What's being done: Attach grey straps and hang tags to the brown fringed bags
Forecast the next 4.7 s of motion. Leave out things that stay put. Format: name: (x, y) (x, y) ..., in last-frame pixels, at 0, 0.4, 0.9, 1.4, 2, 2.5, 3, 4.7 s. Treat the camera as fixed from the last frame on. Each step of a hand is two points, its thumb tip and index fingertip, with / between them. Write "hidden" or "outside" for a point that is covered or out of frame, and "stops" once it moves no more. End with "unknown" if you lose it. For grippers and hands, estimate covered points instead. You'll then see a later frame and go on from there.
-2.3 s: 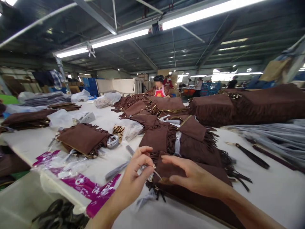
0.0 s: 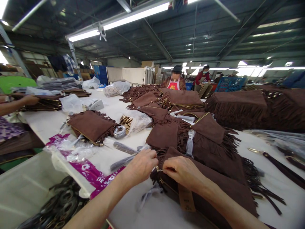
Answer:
brown fringed bag: (207, 186) (210, 186) (212, 188) (211, 187) (213, 186) (215, 186) (217, 184) (180, 165)
grey wrapped strap: (125, 149) (128, 144) (129, 143) (139, 137) (149, 149) (151, 148) (150, 147) (147, 146)
brown cardboard hang tag: (186, 198) (187, 197) (187, 195) (185, 198) (182, 196) (182, 196) (172, 183) (160, 176)
left hand: (153, 164)/(155, 169) (154, 160)/(158, 165) (156, 159)/(160, 164) (159, 156)/(160, 157) (155, 169)/(160, 175) (158, 170)/(166, 175) (146, 160)/(150, 163) (150, 166)/(147, 164)
right hand: (166, 168)/(166, 176) (166, 167)/(165, 174) (165, 165)/(164, 172) (161, 162)/(164, 169) (160, 164)/(163, 170) (160, 165)/(162, 170) (164, 166)/(160, 165) (158, 170)/(155, 172)

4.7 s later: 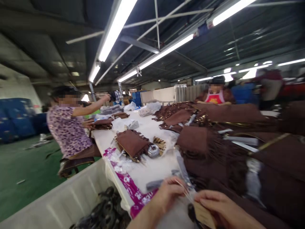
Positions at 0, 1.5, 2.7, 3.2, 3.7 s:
brown fringed bag: (234, 207) outside stops
grey wrapped strap: (183, 170) (168, 168) stops
brown fringed bag with gold zipper: (132, 142) (132, 142) (143, 138) (144, 141) (144, 141)
left hand: (189, 196)/(186, 193) (179, 196)/(187, 180) (153, 138)/(151, 138) (191, 146)/(189, 145) unknown
right hand: (201, 205)/(197, 207) (218, 175)/(216, 184) unknown

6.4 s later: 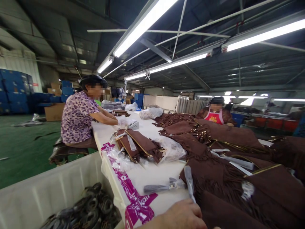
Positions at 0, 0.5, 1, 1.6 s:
brown fringed bag: (234, 215) (205, 193) stops
left hand: outside (169, 199)/(178, 197) (134, 169)/(138, 168) (134, 167)/(138, 168)

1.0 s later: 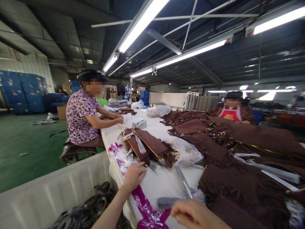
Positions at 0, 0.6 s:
right hand: (173, 212)/(171, 211) (152, 173)/(149, 174)

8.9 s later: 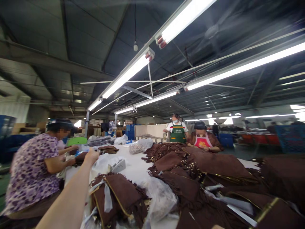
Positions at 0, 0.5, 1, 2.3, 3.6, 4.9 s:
small gold clasp: hidden hidden outside (184, 209) hidden hidden

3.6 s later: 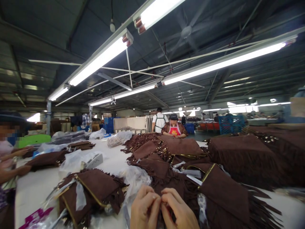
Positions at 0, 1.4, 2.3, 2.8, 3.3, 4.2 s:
left hand: (160, 197)/(164, 206) outside outside outside outside outside

